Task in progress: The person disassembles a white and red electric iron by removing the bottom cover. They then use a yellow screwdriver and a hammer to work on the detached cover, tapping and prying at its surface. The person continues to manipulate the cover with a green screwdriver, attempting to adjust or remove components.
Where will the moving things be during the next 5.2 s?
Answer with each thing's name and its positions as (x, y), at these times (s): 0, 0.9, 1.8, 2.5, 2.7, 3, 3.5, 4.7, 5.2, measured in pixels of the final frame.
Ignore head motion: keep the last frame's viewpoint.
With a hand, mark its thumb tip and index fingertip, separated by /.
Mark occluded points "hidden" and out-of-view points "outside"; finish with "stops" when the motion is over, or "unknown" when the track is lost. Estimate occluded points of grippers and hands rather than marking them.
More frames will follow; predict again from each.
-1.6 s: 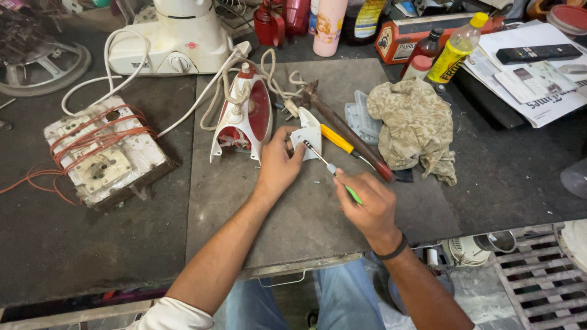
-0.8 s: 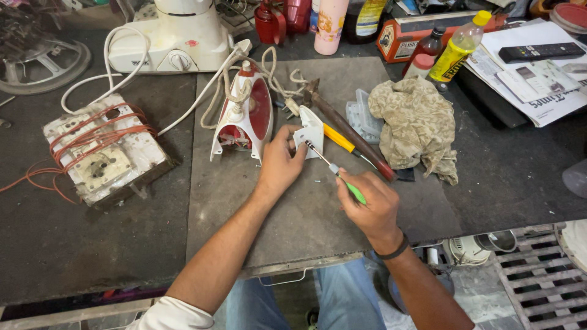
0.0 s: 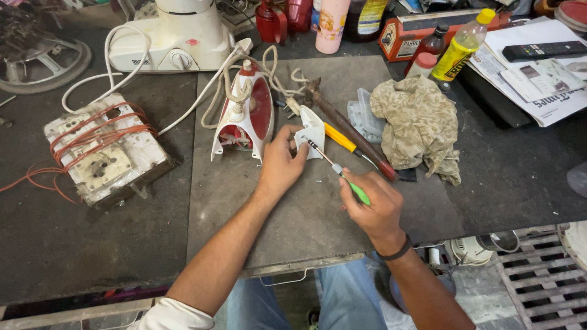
white plastic iron cover: (312, 133) (308, 127) (309, 121) (312, 111) (310, 114) (308, 118) (309, 119) (309, 116) (304, 118)
left hand: (306, 143)/(303, 131) (311, 146)/(305, 124) (306, 145)/(306, 126) (304, 144)/(308, 118) (304, 146)/(307, 118) (301, 147)/(303, 120) (300, 146)/(303, 121) (299, 143)/(302, 118) (295, 151)/(299, 118)
right hand: (342, 179)/(347, 171) (345, 177)/(355, 172) (341, 174)/(349, 169) (350, 171)/(332, 177) (352, 165)/(333, 178) (344, 167)/(335, 178) (335, 175)/(342, 167) (350, 166)/(322, 173) (333, 167)/(327, 173)

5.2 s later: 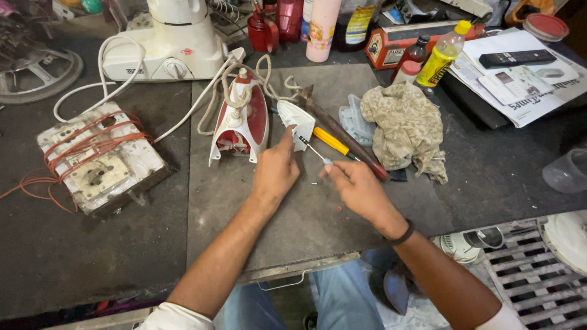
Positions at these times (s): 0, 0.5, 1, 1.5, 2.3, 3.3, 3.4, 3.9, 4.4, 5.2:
right hand: (326, 169)/(321, 175) (343, 171)/(319, 172) (328, 169)/(323, 173) (332, 170)/(311, 173) (327, 173)/(337, 161) (328, 177)/(340, 171) (326, 176)/(337, 165) (332, 166)/(315, 180) (328, 177)/(341, 176) (330, 166)/(325, 185)

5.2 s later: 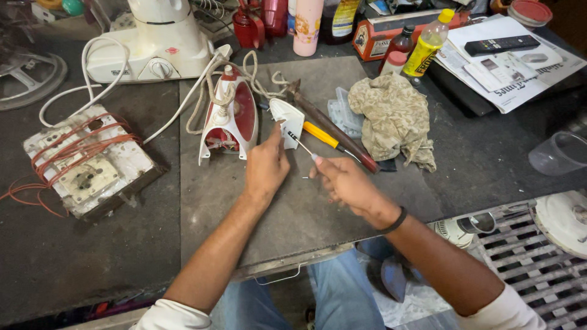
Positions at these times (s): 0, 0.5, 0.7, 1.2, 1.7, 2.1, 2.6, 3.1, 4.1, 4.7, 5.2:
right hand: (319, 161)/(315, 180) (323, 170)/(336, 168) (323, 173)/(308, 182) (316, 167)/(324, 173) (320, 171)/(305, 178) (316, 163)/(311, 178) (315, 174)/(327, 173) (322, 167)/(314, 178) (318, 175)/(326, 169) (324, 165)/(332, 158) (324, 162)/(322, 176)

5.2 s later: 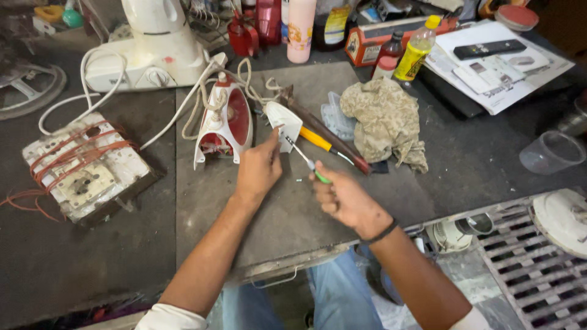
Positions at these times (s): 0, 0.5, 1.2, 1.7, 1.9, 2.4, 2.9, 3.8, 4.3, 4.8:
left hand: (276, 152)/(278, 127) (278, 148)/(278, 125) (274, 153)/(278, 122) (277, 153)/(279, 124) (276, 154)/(282, 125) (277, 152)/(281, 124) (276, 153)/(282, 124) (278, 154)/(282, 124) (285, 150)/(283, 129) (288, 153)/(287, 129)
right hand: (320, 163)/(319, 177) (320, 164)/(317, 178) (312, 169)/(314, 179) (314, 173)/(321, 178) (313, 174)/(318, 181) (317, 167)/(321, 174) (318, 164)/(313, 179) (315, 173)/(307, 181) (319, 169)/(313, 174) (321, 169)/(311, 176)

